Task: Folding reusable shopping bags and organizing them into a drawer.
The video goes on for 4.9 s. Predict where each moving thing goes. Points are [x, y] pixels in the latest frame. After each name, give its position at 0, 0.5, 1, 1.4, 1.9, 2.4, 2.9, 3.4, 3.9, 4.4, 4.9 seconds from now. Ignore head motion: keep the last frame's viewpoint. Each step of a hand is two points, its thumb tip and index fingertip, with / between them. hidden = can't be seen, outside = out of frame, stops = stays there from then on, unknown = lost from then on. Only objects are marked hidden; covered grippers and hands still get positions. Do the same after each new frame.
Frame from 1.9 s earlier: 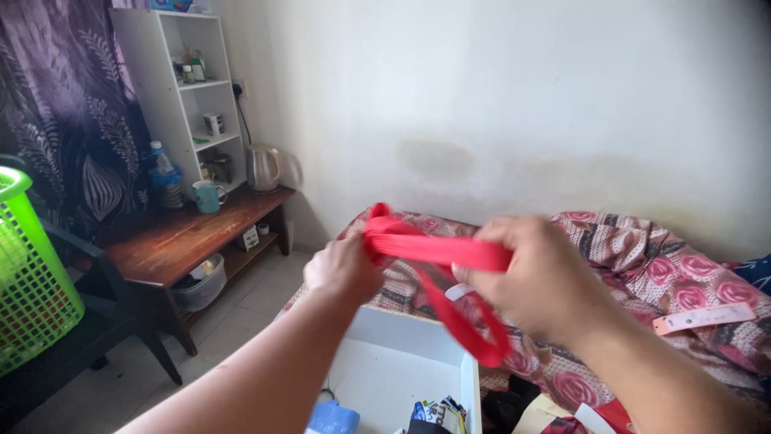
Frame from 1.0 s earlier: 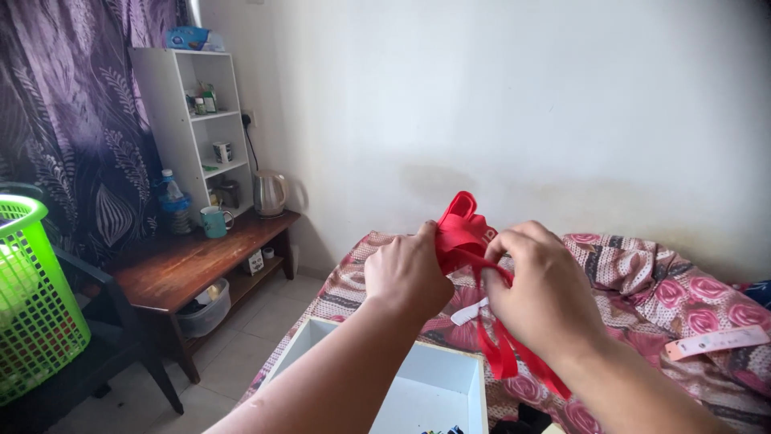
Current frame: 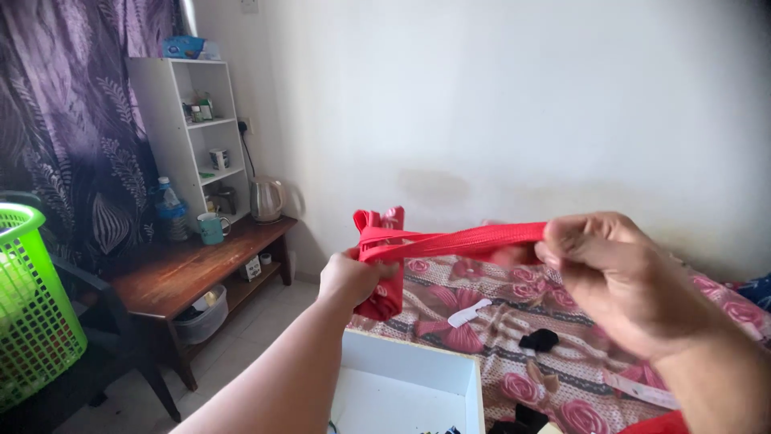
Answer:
red fabric bag with white lettering: [381, 263] [440, 268] [568, 244] [603, 364] [505, 306] [530, 343] [559, 345] [535, 324] [540, 340] [555, 318] [528, 337]
left hand: [395, 268]/[377, 259] [444, 274]/[441, 274] [542, 301]/[553, 262] [524, 348]/[528, 333] [482, 330]/[456, 318] [546, 379]/[510, 260] [562, 376]/[548, 277] [531, 332]/[532, 277] [542, 351]/[547, 296] [542, 356]/[523, 283] [544, 362]/[511, 315]
right hand: [542, 236]/[554, 273] [670, 255]/[630, 241] [589, 227]/[576, 216] [547, 247]/[531, 245] [507, 282]/[517, 290] [522, 270]/[528, 291] [582, 225]/[564, 236] [611, 221]/[573, 244] [605, 279]/[599, 273] [596, 297]/[600, 295] [531, 315]/[574, 313]

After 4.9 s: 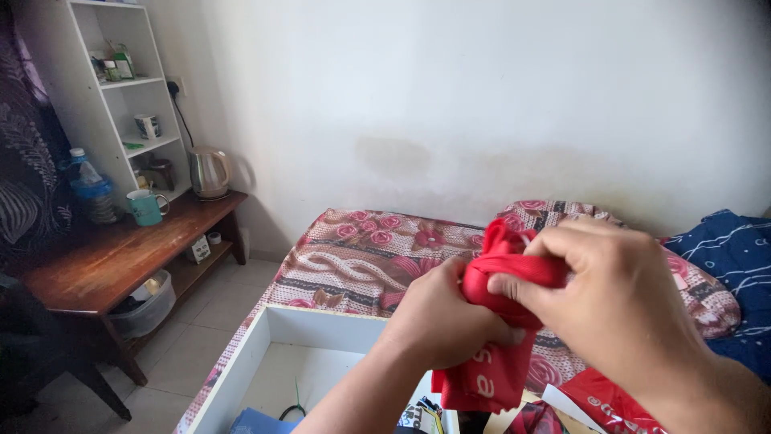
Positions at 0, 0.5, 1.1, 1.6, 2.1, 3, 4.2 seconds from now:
red fabric bag with white lettering: [496, 313] [445, 276] [441, 276] [408, 269] [401, 286] [411, 414] [419, 421]
folded white bag with black text: hidden hidden outside outside outside outside [267, 433]
left hand: [514, 338]/[478, 291] [466, 286]/[456, 256] [449, 272]/[436, 251] [399, 251]/[359, 223] [405, 272]/[360, 279] outside/[282, 411] outside
right hand: [500, 290]/[542, 285] [478, 298]/[444, 257] [460, 231]/[453, 218] [421, 238]/[412, 208] [443, 257]/[431, 274] [429, 409]/[415, 402] [428, 397]/[425, 392]

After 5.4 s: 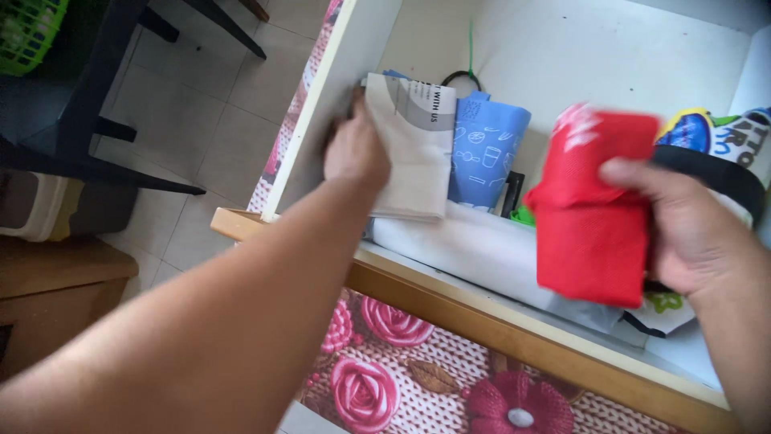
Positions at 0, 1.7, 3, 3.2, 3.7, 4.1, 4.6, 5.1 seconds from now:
red fabric bag with white lettering: [593, 205] [724, 166] [614, 153] [615, 149] [503, 227] [501, 193] [530, 216] [540, 232]
folded white bag with black text: [410, 147] [424, 178] stops
roll of translucent white plastic bags: [488, 259] [387, 138] [371, 167] [372, 166] [379, 148] stops
rolled green fabric bag: [523, 216] [523, 216] [523, 216] [523, 216] [523, 216] [523, 216] [552, 275] [568, 275]
left hand: [384, 151]/[363, 100] [404, 164]/[355, 107] [440, 124]/[435, 75] [438, 149]/[423, 112] [424, 154]/[437, 131] [519, 201]/[463, 151] [527, 234]/[492, 189] [527, 248]/[491, 187]
right hand: [624, 155]/[605, 150] outside/[759, 111] [648, 132]/[637, 113] [646, 128]/[641, 108] [489, 218]/[492, 187] [550, 170]/[533, 170] [571, 251]/[560, 218] [610, 269]/[711, 175]

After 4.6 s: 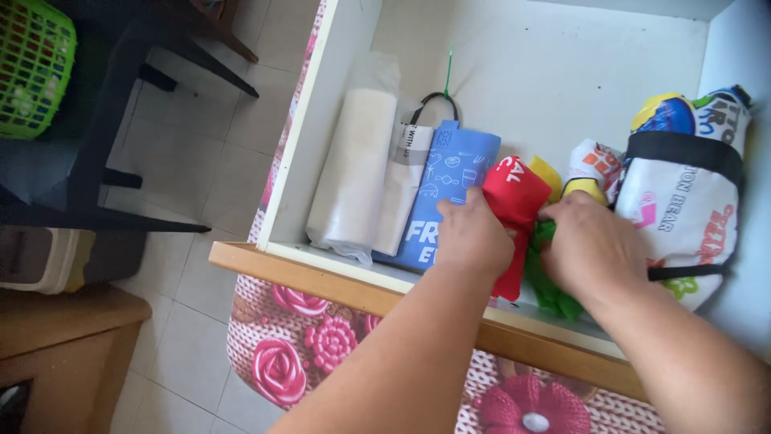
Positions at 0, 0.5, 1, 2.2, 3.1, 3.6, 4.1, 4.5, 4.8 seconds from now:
red fabric bag with white lettering: [513, 217] [525, 231] [538, 229] [538, 229] hidden hidden hidden hidden hidden
rolled green fabric bag: [549, 271] [568, 269] [568, 269] hidden hidden hidden hidden hidden hidden
left hand: [512, 234]/[474, 195] [515, 248]/[474, 192] [752, 235]/[678, 143] outside unknown
right hand: [557, 247]/[543, 215] [595, 261]/[678, 159] outside outside unknown

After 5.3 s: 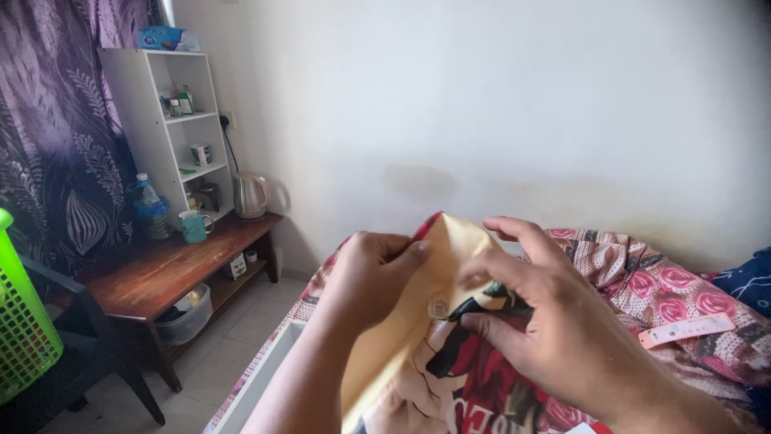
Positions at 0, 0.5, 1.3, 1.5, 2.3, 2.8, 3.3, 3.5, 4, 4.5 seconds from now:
cream rose-print shopping bag: [434, 338] [498, 348] [507, 343] [520, 347] [514, 326] [520, 302] [497, 319] [506, 306] [548, 271] [557, 256]
left hand: [429, 246]/[423, 260] [453, 271]/[459, 259] [456, 256]/[461, 240] [476, 257]/[484, 243] [488, 201]/[493, 187] [500, 279]/[478, 292] [470, 304]/[447, 298] [445, 265]/[437, 241] [427, 235]/[391, 269] [441, 261]/[407, 278]
right hand: [477, 311]/[474, 275] [528, 262]/[514, 217] [575, 253]/[544, 267] [565, 246]/[536, 245] [531, 274]/[527, 298] [565, 256]/[569, 272] [553, 250]/[545, 254] [594, 256]/[602, 257] [680, 232]/[677, 228] [674, 222]/[671, 217]

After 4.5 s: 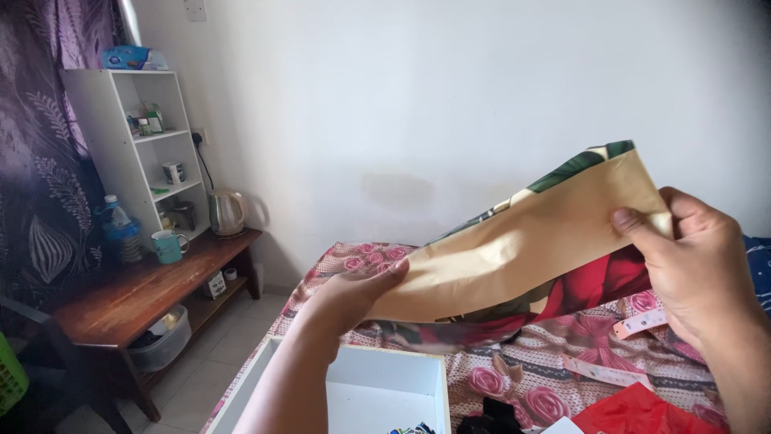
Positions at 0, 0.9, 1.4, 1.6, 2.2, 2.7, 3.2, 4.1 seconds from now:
cream rose-print shopping bag: [518, 253] [499, 283] [529, 268] [503, 291] [509, 353] [504, 353] [523, 324] [511, 360]
left hand: [408, 265]/[378, 284] [352, 233]/[346, 231] [381, 234]/[370, 248] [386, 237]/[381, 242] [511, 287]/[502, 275] [509, 270]/[493, 257] [464, 234]/[422, 227] [474, 225]/[451, 224]
right hand: [622, 213]/[620, 208] [637, 226]/[624, 241] [698, 216]/[677, 220] [640, 249]/[659, 242] [539, 253]/[509, 266] [521, 242]/[500, 254] [517, 203]/[517, 215] [555, 206]/[566, 184]

